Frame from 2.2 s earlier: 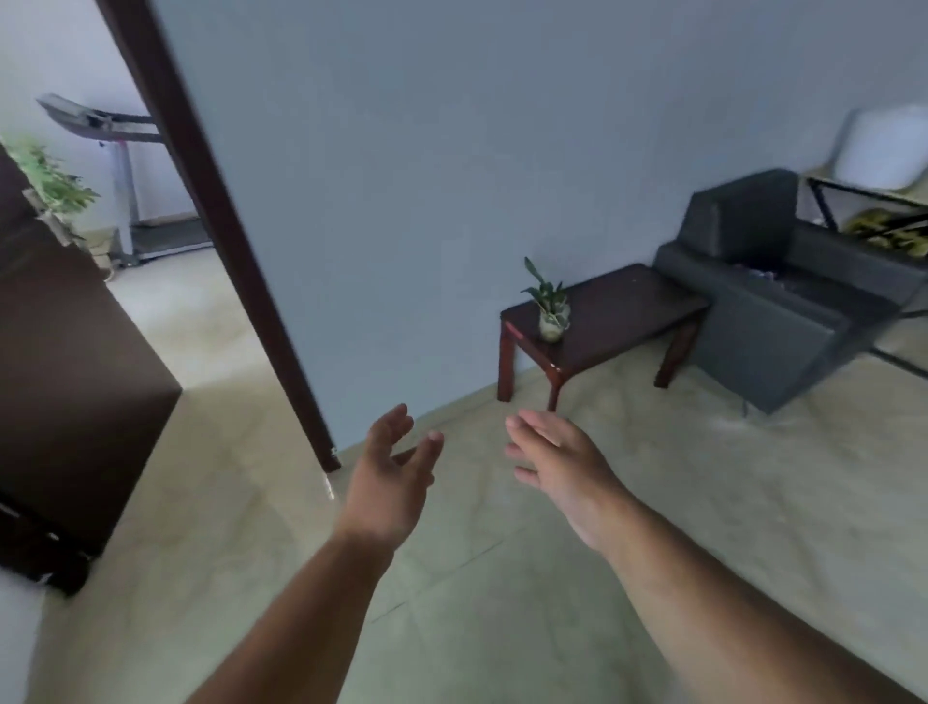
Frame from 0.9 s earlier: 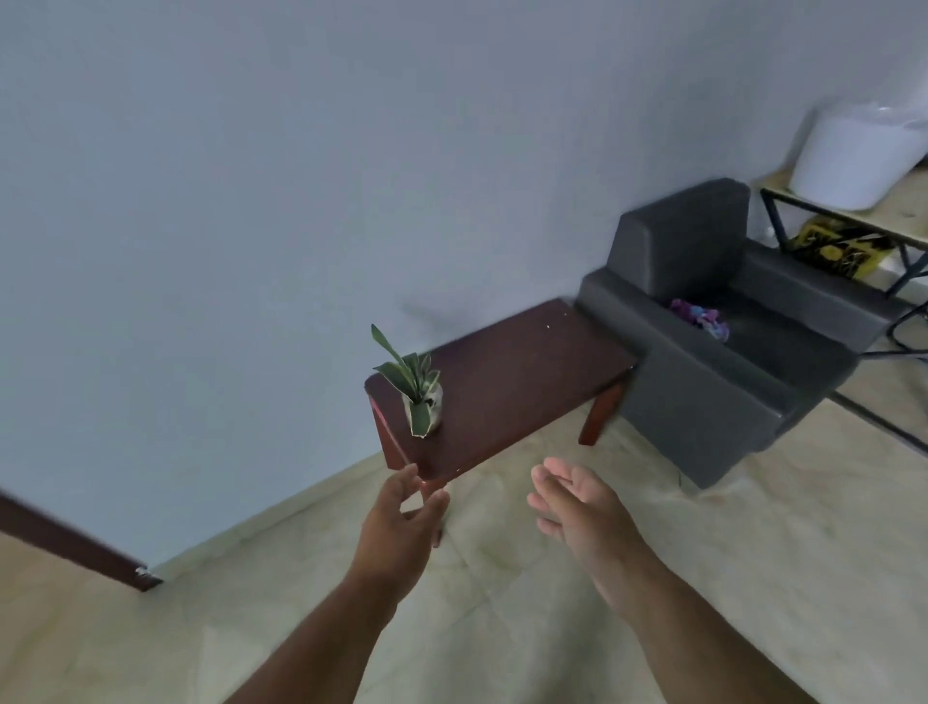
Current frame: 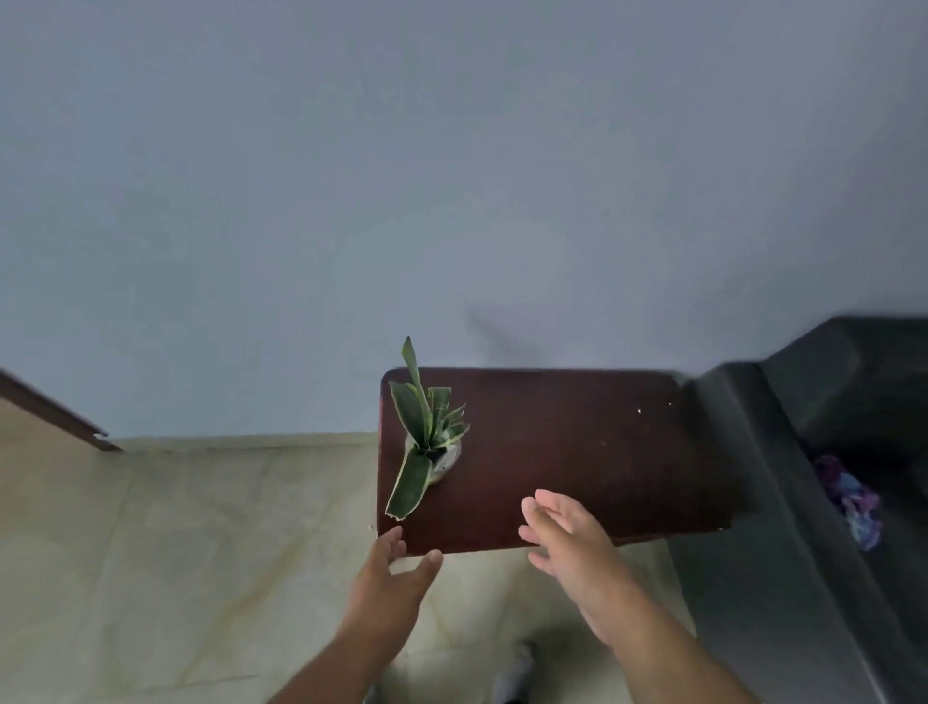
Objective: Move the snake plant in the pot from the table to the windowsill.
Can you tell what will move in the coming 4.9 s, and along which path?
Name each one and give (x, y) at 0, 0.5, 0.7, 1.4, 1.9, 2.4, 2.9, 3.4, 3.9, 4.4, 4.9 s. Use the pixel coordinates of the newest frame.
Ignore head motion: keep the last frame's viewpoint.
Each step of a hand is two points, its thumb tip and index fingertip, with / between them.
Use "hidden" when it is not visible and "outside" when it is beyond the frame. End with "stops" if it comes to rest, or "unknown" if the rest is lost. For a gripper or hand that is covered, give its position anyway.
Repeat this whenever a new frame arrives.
snake plant in a small pot: (431, 443) (431, 443) (431, 443) (422, 433) (199, 510) hidden hidden hidden hidden hidden outside
left hand: (438, 551)/(402, 524) (468, 491)/(419, 484) (457, 471)/(417, 472) (436, 449)/(422, 446) (226, 552)/(203, 550) unknown
right hand: (525, 499)/(532, 488) (488, 448)/(486, 437) (468, 453)/(464, 433) (448, 445)/(439, 435) (242, 508)/(230, 480) unknown

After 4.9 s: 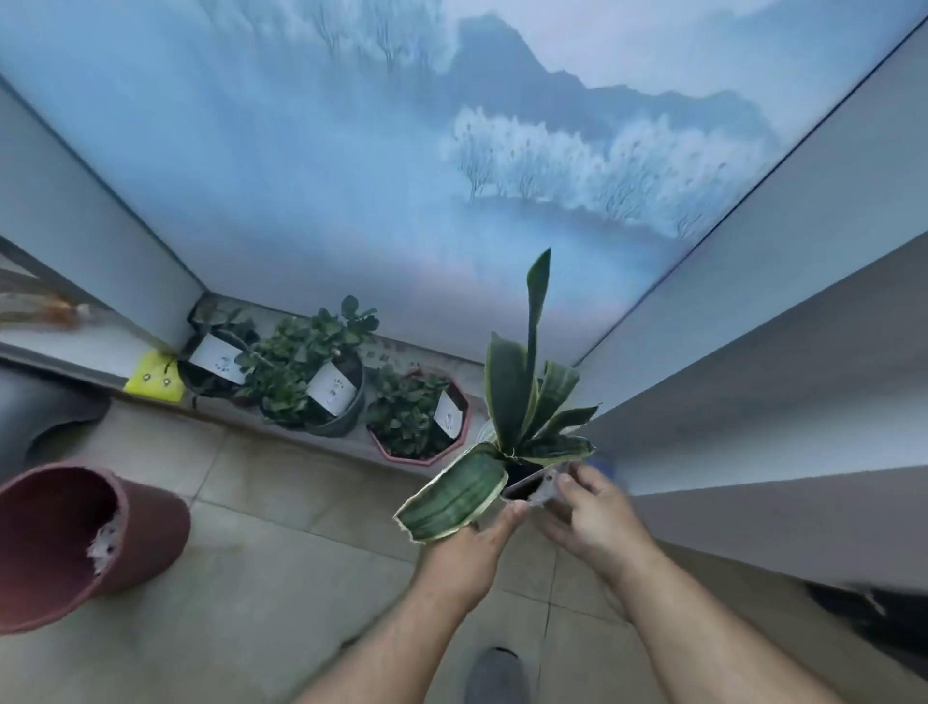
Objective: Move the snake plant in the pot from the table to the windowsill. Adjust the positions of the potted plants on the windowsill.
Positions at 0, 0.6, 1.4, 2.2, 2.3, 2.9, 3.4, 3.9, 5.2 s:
snake plant in a small pot: (515, 457) (505, 434) (505, 414) stops
left hand: (525, 499)/(506, 481) (514, 464)/(502, 459) (505, 508)/(478, 508) (208, 443)/(190, 410) (160, 463)/(149, 431) outside (44, 420)/(51, 394) (172, 376)/(175, 368) (188, 375)/(187, 358)
right hand: (556, 480)/(539, 469) (532, 447)/(529, 427) (531, 458)/(537, 442) (358, 389)/(354, 393) (312, 404)/(311, 405) (87, 461)/(91, 458) (149, 436)/(161, 430) (235, 377)/(257, 367) (249, 373)/(266, 358)

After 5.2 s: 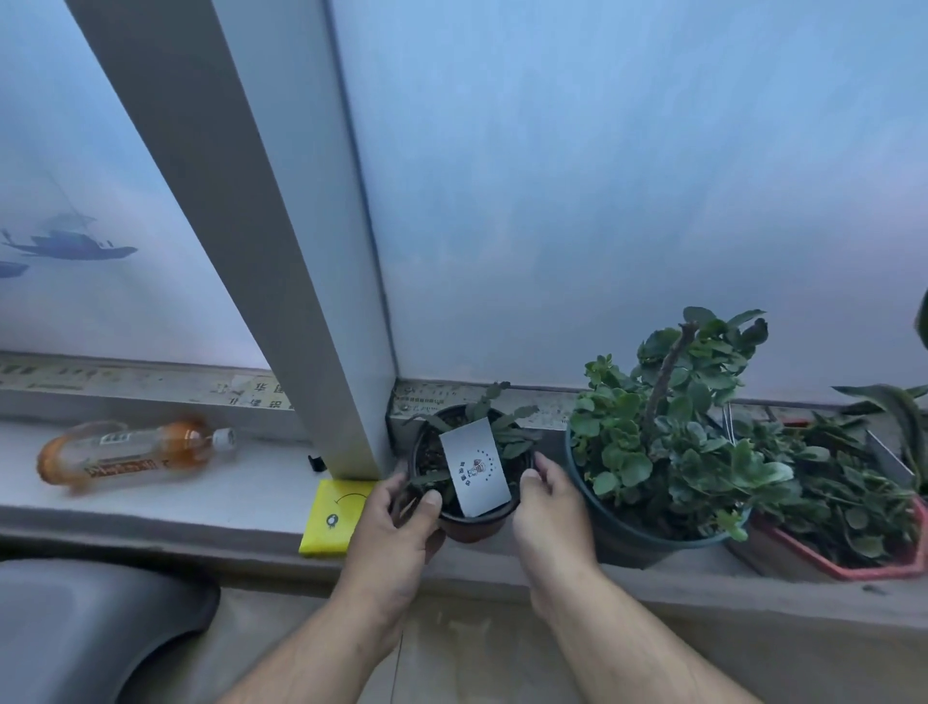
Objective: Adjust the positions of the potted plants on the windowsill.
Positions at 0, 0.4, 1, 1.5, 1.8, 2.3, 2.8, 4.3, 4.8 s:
white printed plant label: (728, 424) (728, 424) (728, 424) (728, 424) (728, 424) (723, 454) (701, 478) (676, 486) (676, 486)
left hand: (435, 494)/(424, 468) (417, 477)/(401, 470) (471, 539)/(449, 512) (584, 536)/(551, 515) (644, 540)/(588, 520) (663, 519)/(628, 509) (623, 511)/(610, 498) (780, 565)/(737, 547) (800, 519)/(755, 508)
right hand: (532, 471)/(533, 448) (512, 490)/(505, 473) (550, 598)/(550, 565) (789, 567)/(776, 557) (794, 466)/(752, 443) (759, 477)/(719, 475) (756, 476)/(731, 481) outside (926, 539)/(923, 499)

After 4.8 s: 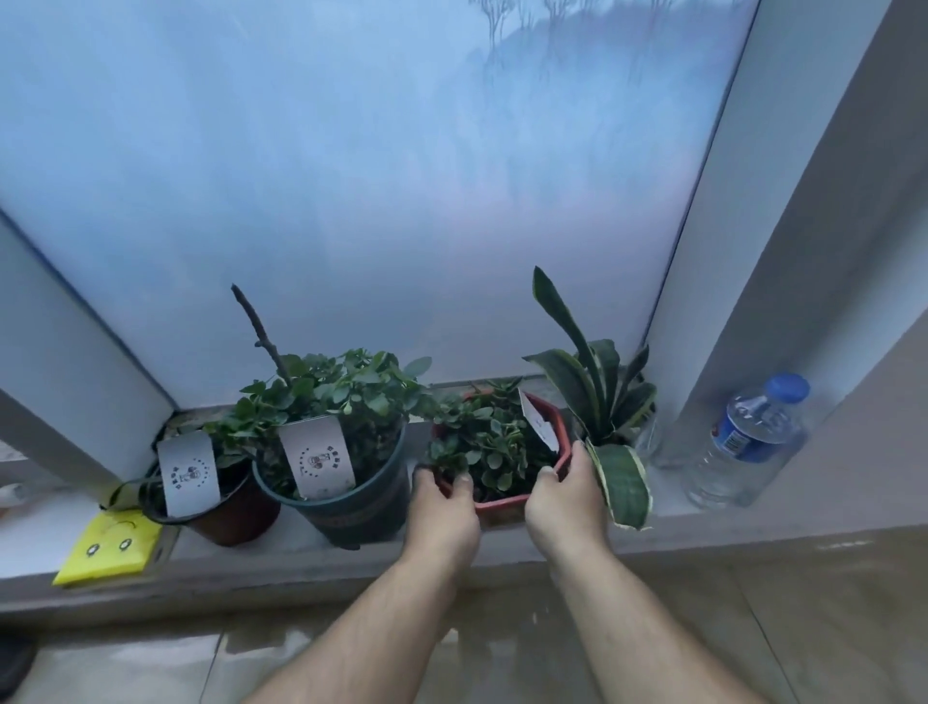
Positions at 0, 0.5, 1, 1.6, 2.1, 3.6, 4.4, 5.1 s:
snake plant in a small pot: (606, 421) (606, 421) (606, 421) (606, 421) (606, 421) (633, 435) (645, 418) (645, 418)
left hand: (462, 470)/(447, 469) (471, 479)/(465, 467) (457, 476)/(458, 472) (432, 460)/(443, 453) (463, 533)/(475, 537) (629, 481)/(635, 487) (640, 605)/(624, 540) unknown
right hand: (549, 468)/(570, 437) (570, 466)/(550, 462) (561, 464)/(548, 463) (536, 479)/(529, 496) (515, 456)/(531, 431) (668, 434)/(645, 437) (707, 401)/(674, 431) unknown

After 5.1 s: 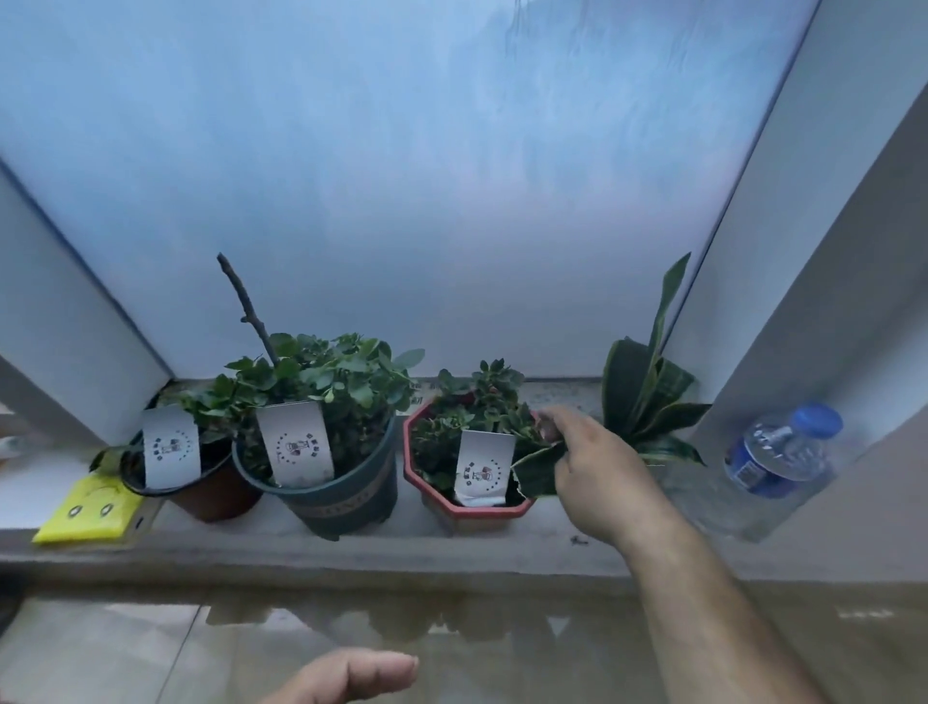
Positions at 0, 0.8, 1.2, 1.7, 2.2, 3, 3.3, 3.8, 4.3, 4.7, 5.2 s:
snake plant in a small pot: (642, 421) (612, 424) (601, 425) stops
white printed plant label: (171, 446) (171, 446) (171, 446) (171, 446) (171, 446) (159, 442) (158, 440) (153, 441) stops

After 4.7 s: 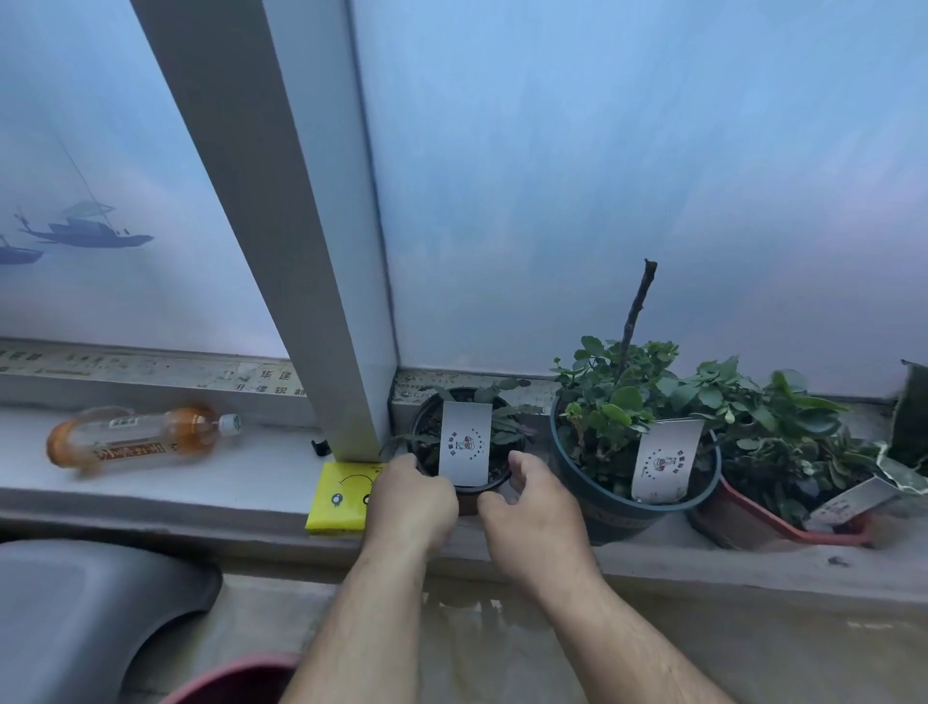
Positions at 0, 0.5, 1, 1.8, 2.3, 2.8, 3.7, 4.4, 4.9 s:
left hand: (426, 495)/(431, 490) (439, 488)/(455, 452) (440, 491)/(446, 447) (454, 493)/(456, 454) (444, 493)/(459, 459) (424, 403)/(418, 375) (656, 511)/(636, 446) (618, 516)/(586, 446) (670, 511)/(705, 468)
right hand: (497, 493)/(498, 449) (482, 484)/(485, 451) (488, 482)/(492, 449) (477, 484)/(485, 453) (487, 482)/(491, 451) (570, 524)/(568, 491) (712, 523)/(708, 460) (731, 533)/(710, 457) (724, 529)/(698, 472)

